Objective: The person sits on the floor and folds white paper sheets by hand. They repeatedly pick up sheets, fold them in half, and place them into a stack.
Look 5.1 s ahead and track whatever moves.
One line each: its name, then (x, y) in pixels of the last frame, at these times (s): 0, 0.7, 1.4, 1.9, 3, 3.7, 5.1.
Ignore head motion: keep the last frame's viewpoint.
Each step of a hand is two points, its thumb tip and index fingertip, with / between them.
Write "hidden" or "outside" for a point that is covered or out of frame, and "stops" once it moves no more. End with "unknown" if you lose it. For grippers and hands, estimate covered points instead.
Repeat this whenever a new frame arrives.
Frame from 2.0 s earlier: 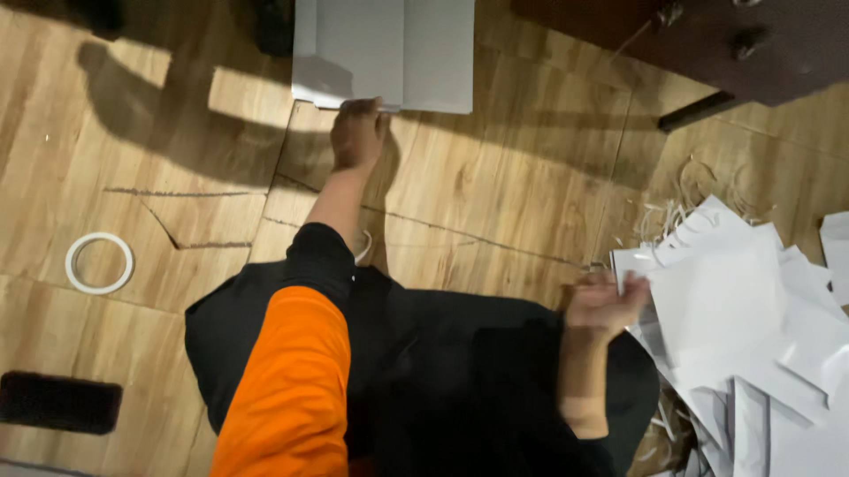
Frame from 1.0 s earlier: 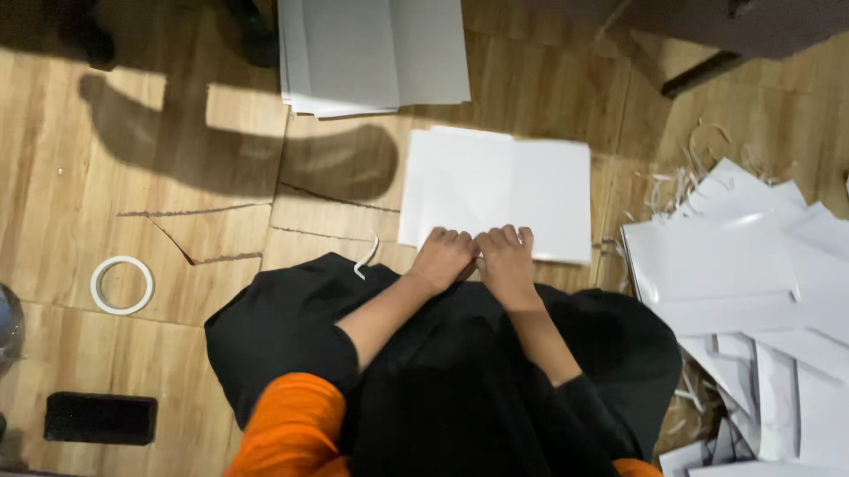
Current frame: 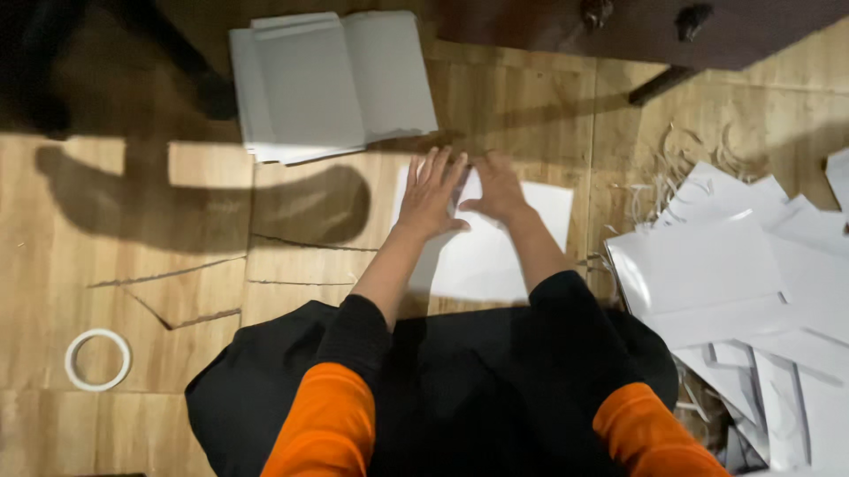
white paper sheet: (483, 238) (478, 263) (478, 261) (476, 259) (447, 231) (448, 232) (480, 249)
left hand: (469, 242)/(464, 170) (463, 242)/(450, 209) (463, 243)/(451, 210) (461, 242)/(448, 209) (470, 289)/(458, 256) (471, 290)/(459, 257) (416, 246)/(420, 244)
right hand: (456, 217)/(468, 168) (515, 203)/(513, 213) (518, 198)/(524, 203) (511, 201)/(515, 197) (476, 291)/(476, 290) (488, 304)/(491, 300) (534, 246)/(534, 244)

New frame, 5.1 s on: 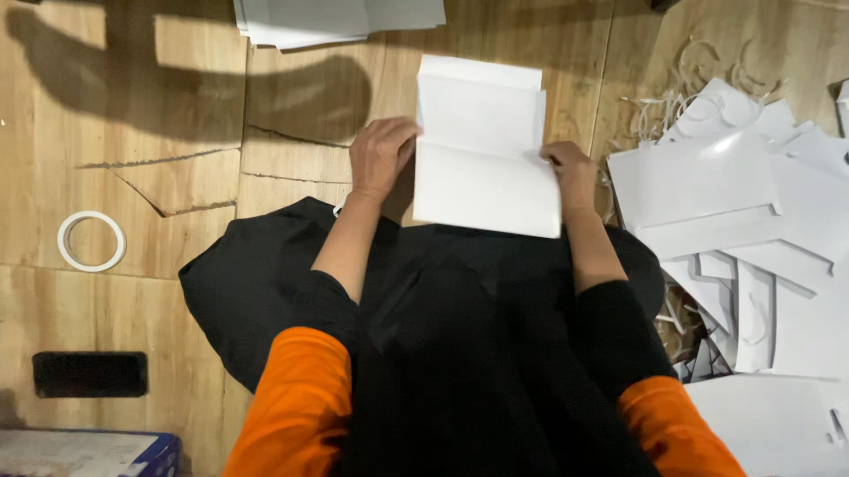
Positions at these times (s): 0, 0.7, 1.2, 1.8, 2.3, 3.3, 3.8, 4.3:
white paper sheet: (483, 146) (479, 122) (471, 133) (475, 136) (477, 143) (437, 153) (425, 156) (425, 158)
left hand: (418, 141)/(423, 136) (418, 167)/(409, 164) (418, 192)/(404, 189) (424, 193)/(414, 126) (423, 196)/(402, 118) (486, 200)/(491, 160) (491, 209)/(496, 166) (492, 218)/(495, 170)
right hand: (538, 152)/(538, 149) (522, 177)/(539, 175) (509, 188)/(548, 172) (412, 175)/(448, 149) (492, 108)/(511, 105) (488, 177)/(507, 163) (492, 155)/(488, 146) (486, 118)/(508, 112)

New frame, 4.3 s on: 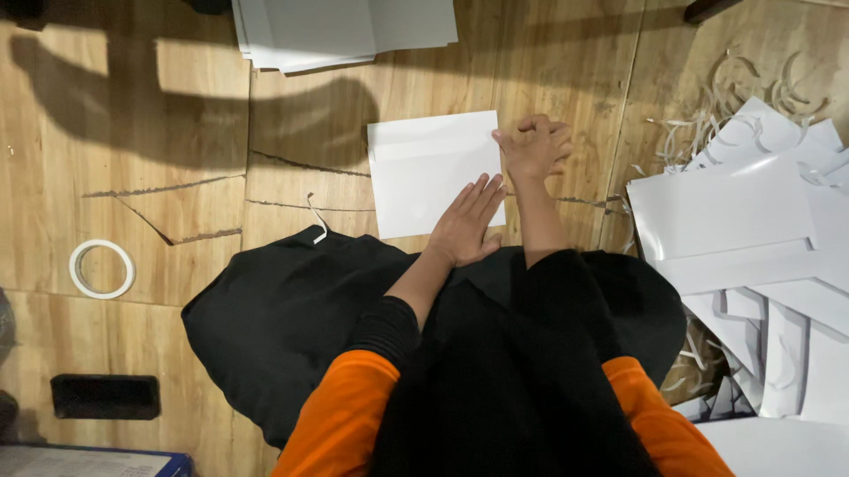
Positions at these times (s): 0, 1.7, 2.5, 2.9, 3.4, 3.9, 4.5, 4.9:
white paper sheet: (436, 174) (791, 251) stops
white paper sheet: (345, 30) outside (486, 155) (480, 151) (478, 189) stops
left hand: (504, 246)/(508, 195) (326, 54)/(328, 63) (453, 227)/(444, 194) (450, 191)/(439, 118) (467, 169)/(456, 131) stops
right hand: (500, 141)/(524, 135) (606, 204)/(599, 198) (475, 230)/(501, 201) (470, 161)/(496, 107) (479, 151)/(480, 129) (519, 132)/(521, 140) (532, 117)/(542, 123) (514, 128)/(515, 129)

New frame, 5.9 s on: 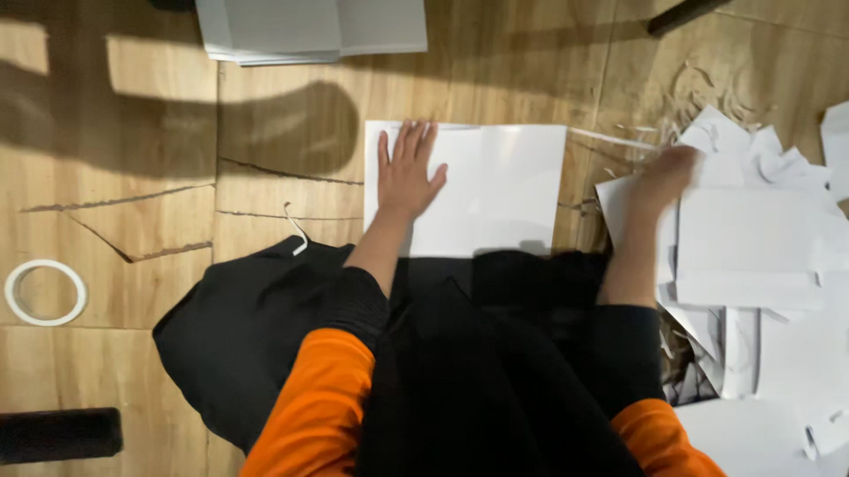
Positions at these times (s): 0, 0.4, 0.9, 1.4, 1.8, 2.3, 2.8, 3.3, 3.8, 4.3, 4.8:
white paper sheet: (464, 189) (460, 182) (449, 174) (447, 176) (457, 176) (451, 174) (451, 171) (452, 172) (453, 169) (463, 190) (545, 136)
left hand: (447, 175)/(436, 132) (461, 262)/(455, 210) (454, 255)/(448, 208) (453, 256)/(448, 209) (453, 256)/(449, 208) (455, 251)/(449, 209) (454, 243)/(449, 203) (454, 241)/(449, 205) (455, 240)/(449, 231) (445, 207)/(439, 204) (434, 162)/(425, 145)
right hand: (658, 153)/(658, 156) (525, 203)/(524, 195) (517, 138)/(549, 130) (498, 128)/(521, 127) (531, 123)/(555, 105) (532, 138)/(559, 114) (471, 244)/(473, 239) (477, 246)/(480, 247) (503, 229)/(509, 233) (559, 224)/(591, 190) (606, 178)/(619, 184)

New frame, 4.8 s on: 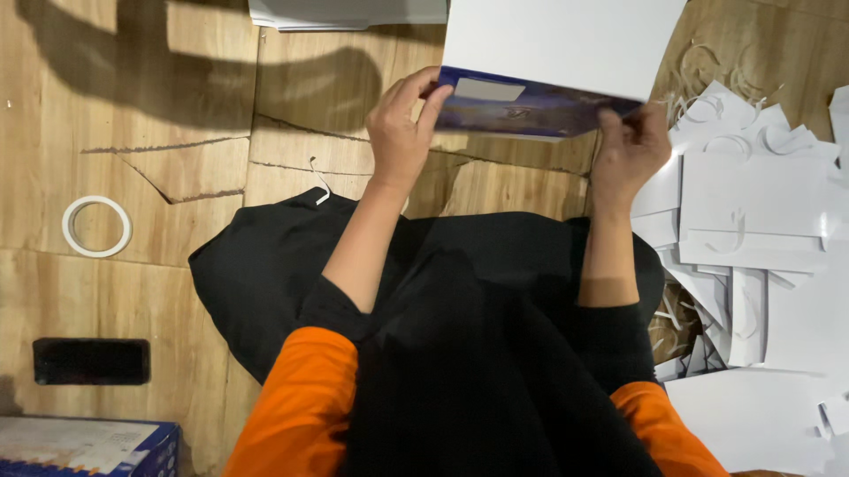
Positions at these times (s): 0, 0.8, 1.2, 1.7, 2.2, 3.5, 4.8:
white paper sheet: (550, 73) (481, 123) (477, 118) (474, 117) (472, 117) (467, 125) (454, 148)
left hand: (447, 97)/(439, 79) (420, 171)/(421, 167) (419, 167)/(411, 161) (421, 172)/(415, 137) (428, 175)/(427, 116) (511, 215)/(516, 182) (489, 173)/(477, 137)
right hand: (610, 122)/(622, 125) (532, 181)/(530, 178) (516, 174)/(555, 162) (510, 189)/(558, 142) (422, 142)/(459, 121) (529, 137)/(549, 134) (490, 182)/(500, 191)

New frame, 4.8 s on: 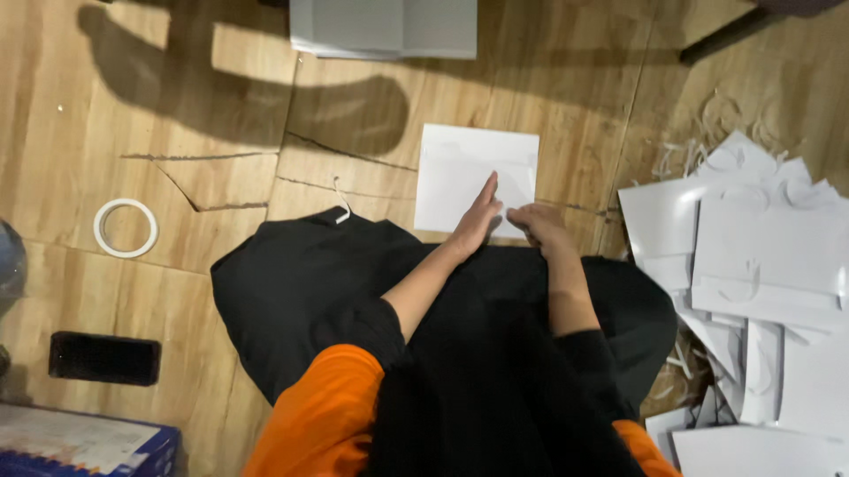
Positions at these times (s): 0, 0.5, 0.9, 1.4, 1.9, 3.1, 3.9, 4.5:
white paper sheet: (476, 180) (474, 174) (709, 137) (799, 271) stops
white paper sheet: (385, 28) (385, 28) outside (394, 52) (509, 167) (496, 179) (495, 187) (490, 198)
left hand: (508, 206)/(498, 170) (376, 67)/(371, 52) (364, 76)/(362, 72) (371, 103)/(367, 102) (479, 223)/(478, 217) (473, 187)/(473, 141) (475, 198)/(459, 141) (494, 239)/(465, 160)
right hand: (507, 213)/(516, 222) (495, 216)/(539, 198) (645, 221)/(677, 202) (667, 227)/(672, 228) (479, 226)/(483, 223) (482, 178)/(485, 136) (524, 163)/(528, 150) (528, 153)/(522, 153)

